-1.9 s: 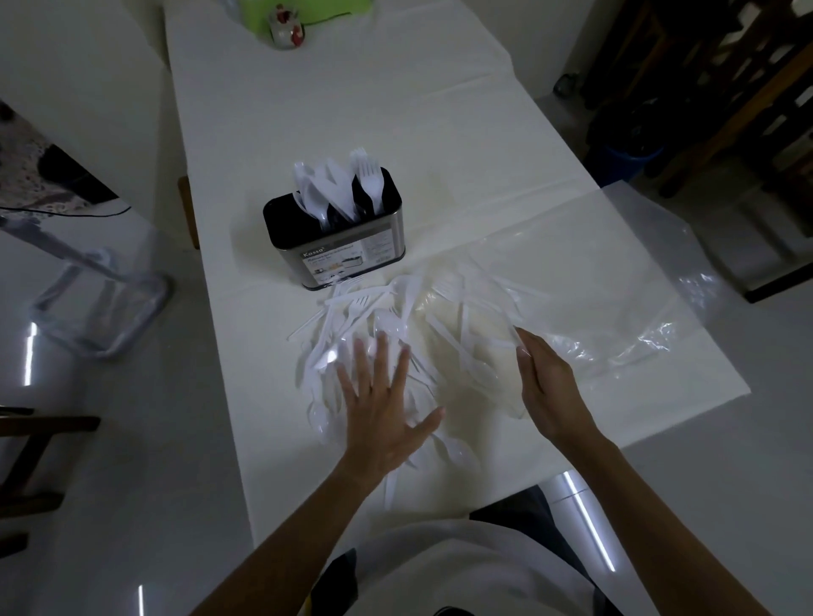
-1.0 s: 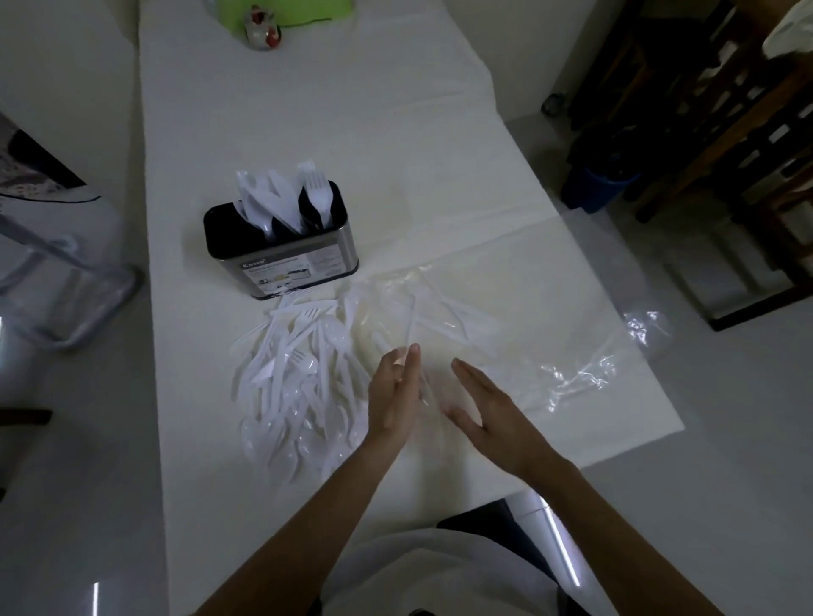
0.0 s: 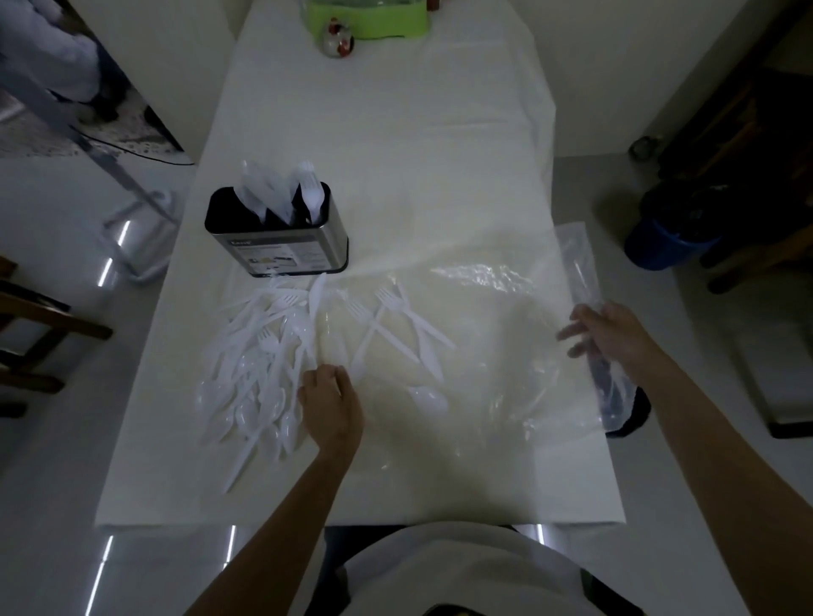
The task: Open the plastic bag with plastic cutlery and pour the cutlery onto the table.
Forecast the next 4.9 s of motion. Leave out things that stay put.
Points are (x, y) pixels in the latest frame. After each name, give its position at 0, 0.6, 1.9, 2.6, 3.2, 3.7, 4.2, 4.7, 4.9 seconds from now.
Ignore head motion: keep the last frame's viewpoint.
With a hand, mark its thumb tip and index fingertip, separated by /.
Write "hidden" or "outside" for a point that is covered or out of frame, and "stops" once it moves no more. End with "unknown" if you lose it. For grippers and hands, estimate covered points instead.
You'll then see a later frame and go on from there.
clear plastic bag: (476, 349) (510, 334) (524, 342) (533, 335) (526, 329) (467, 313) (466, 295) (478, 306) (477, 301)
pile of white plastic cutlery: (264, 368) (264, 368) (277, 364) (282, 370) stops
left hand: (336, 370)/(339, 381) (342, 361)/(354, 368) (377, 371)/(376, 337) (523, 423)/(531, 479) (438, 328)/(438, 320) (418, 356)/(423, 365) (395, 331)/(394, 344) (469, 386)/(446, 345) (473, 401)/(448, 358)
right hand: (576, 308)/(565, 322) (602, 286)/(598, 306) (618, 304)/(611, 320) (637, 294)/(625, 307) (624, 376)/(617, 386) (530, 406)/(532, 406) (589, 390)/(591, 386) (577, 402)/(590, 383) (529, 401)/(546, 366)

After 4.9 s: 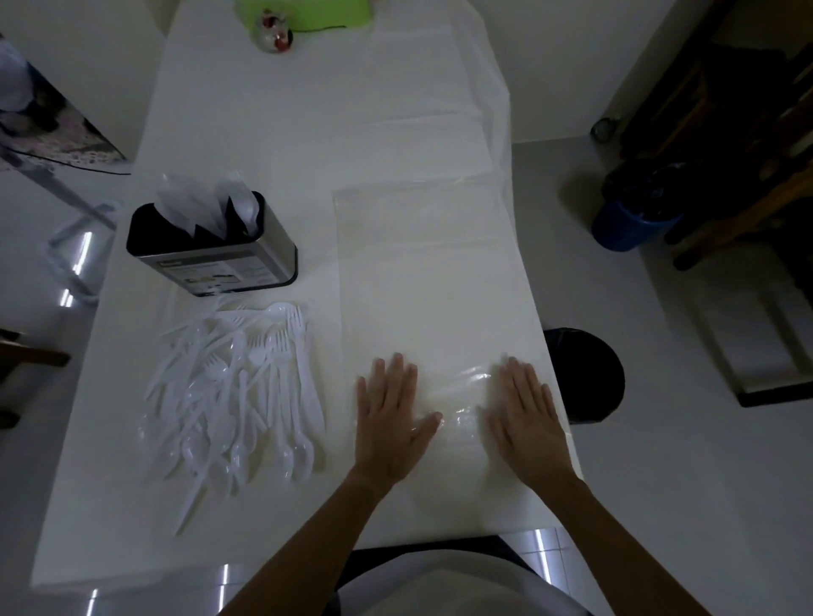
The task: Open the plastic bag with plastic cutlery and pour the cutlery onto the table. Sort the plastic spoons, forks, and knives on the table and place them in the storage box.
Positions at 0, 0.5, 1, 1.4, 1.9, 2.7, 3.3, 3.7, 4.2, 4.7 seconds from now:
bunch of white plastic spoons: hidden hidden hidden (280, 311) (288, 313) (272, 330) (216, 356) (182, 354) (186, 419) (255, 403)
left hand: (435, 412)/(408, 367) (360, 407)/(332, 354) (142, 372)/(141, 360) (157, 384)/(151, 376) (151, 442)/(143, 428) (159, 472)/(137, 446) (96, 441)/(95, 434) (106, 407)/(113, 404) (163, 386)/(161, 371) (180, 390)/(180, 389)
right hand: (492, 408)/(509, 368) (448, 408)/(468, 363) (267, 344)/(274, 318) (287, 316)/(294, 304) (308, 306)/(310, 309) (263, 323)/(267, 325) (207, 344)/(211, 358) (167, 341)/(171, 349) (190, 392)/(180, 410) (238, 402)/(235, 412)

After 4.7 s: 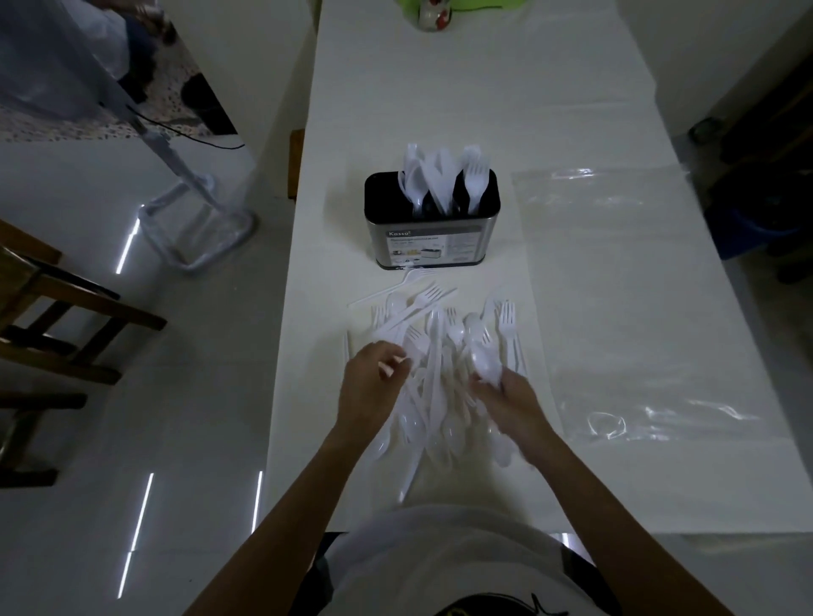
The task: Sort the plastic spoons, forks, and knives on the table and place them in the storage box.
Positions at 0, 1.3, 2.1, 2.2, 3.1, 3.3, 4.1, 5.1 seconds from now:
bunch of white plastic spoons: (490, 378) (478, 350) (462, 407) (466, 421) (475, 413) (475, 408) (461, 381) (461, 357)
left hand: (409, 360)/(405, 358) (422, 362)/(414, 341) (440, 364)/(430, 347) (428, 373)/(423, 360) (403, 464)/(408, 442) (406, 451)/(406, 439) (445, 347)/(429, 352) (456, 289)/(465, 280)
right hand: (469, 376)/(470, 386) (474, 357)/(475, 379) (443, 385)/(435, 411) (438, 411)/(447, 424) (464, 404)/(453, 419) (464, 399)/(453, 412) (460, 366)/(451, 405) (448, 329)/(455, 344)

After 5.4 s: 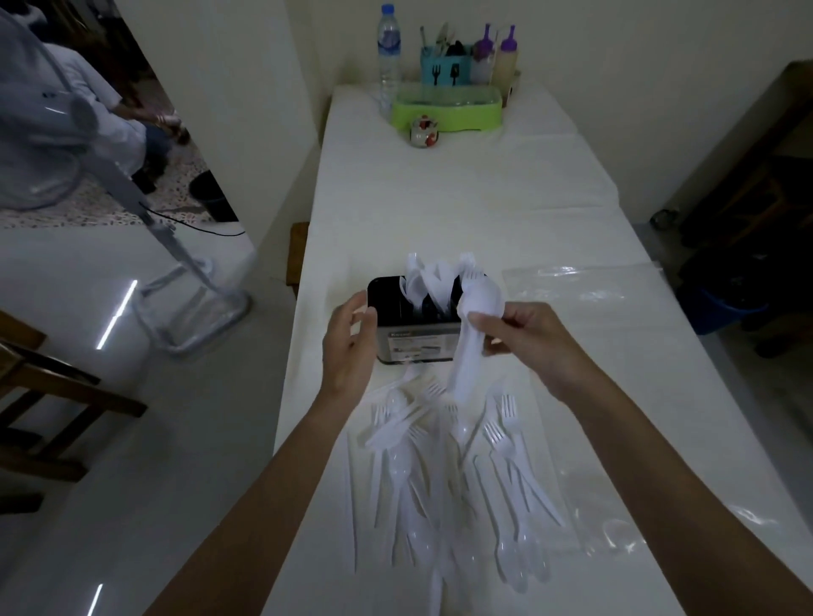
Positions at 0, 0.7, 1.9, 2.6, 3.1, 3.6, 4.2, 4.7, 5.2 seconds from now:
bunch of white plastic spoons: (473, 330) (410, 285) (413, 289) stops
bunch of white plastic spoons: hidden hidden hidden hidden (443, 433) (445, 437) (465, 487) (475, 494) (497, 494)
left hand: (372, 310)/(369, 291) (371, 309)/(366, 290) (371, 307)/(372, 288) (417, 471)/(399, 453) (408, 455)/(399, 453) (382, 458)/(384, 453) (439, 460)/(437, 458) (460, 470)/(461, 447) (439, 526)/(443, 510)
right hand: (472, 316)/(469, 322) (403, 272)/(412, 276) (395, 295)/(406, 279) (442, 464)/(439, 461) (426, 459)/(450, 459) (433, 449)/(450, 461) (471, 501)/(454, 504) (484, 499)/(461, 516) (503, 513)/(488, 529)

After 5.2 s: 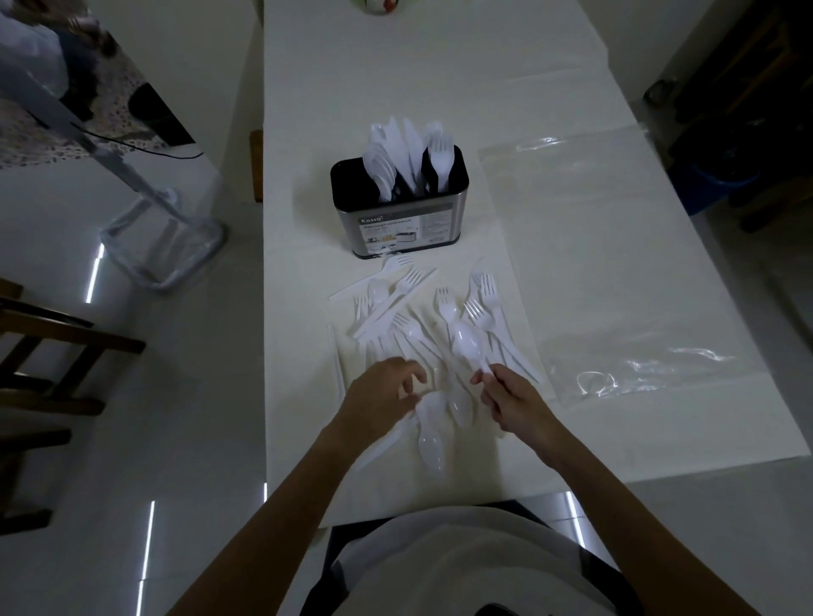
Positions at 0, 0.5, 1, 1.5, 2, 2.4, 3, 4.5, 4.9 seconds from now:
bunch of white plastic spoons: (478, 358) (483, 356) (479, 360) (489, 379) (498, 385) (474, 398) (472, 389) (531, 387) (519, 359)
left hand: (425, 391)/(428, 378) (449, 419)/(446, 409) (464, 339)/(458, 344) (448, 382)/(434, 360) (450, 363)/(445, 364) (460, 350)/(449, 349) (464, 340)/(467, 336) (461, 405)/(473, 394) (477, 312)/(482, 306)
right hand: (483, 373)/(471, 388) (493, 370)/(477, 383) (468, 357)/(458, 383) (488, 384)/(477, 400) (493, 393)/(482, 405) (467, 389)/(449, 406) (464, 385)/(466, 411) (524, 405)/(533, 424) (515, 370)/(503, 387)

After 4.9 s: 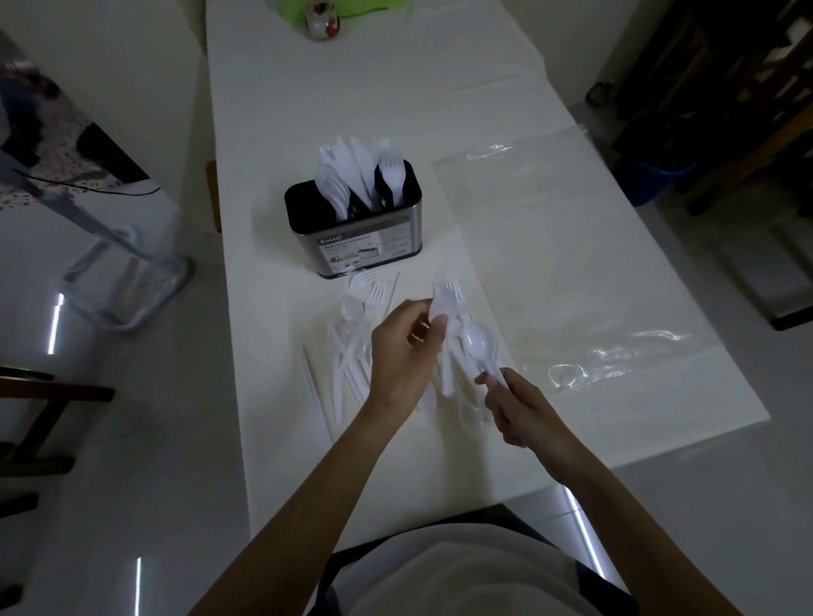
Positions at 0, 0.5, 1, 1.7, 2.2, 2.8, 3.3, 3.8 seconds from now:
bunch of white plastic spoons: (488, 362) (438, 366) (435, 374) (414, 336) (356, 174) (347, 200) (337, 211) (338, 206)
left hand: (441, 321)/(445, 313) (428, 339)/(415, 302) (405, 331)/(414, 312) (345, 266)/(349, 254) (295, 226)/(288, 209) (295, 224)/(290, 207) (294, 223)/(289, 207) (320, 308)/(322, 299)
right hand: (484, 373)/(475, 391) (442, 368)/(426, 394) (422, 377)/(410, 394) (410, 312)/(409, 327) (365, 151)/(358, 159) (346, 203)/(348, 196) (353, 229)/(335, 177) (419, 275)/(416, 250)

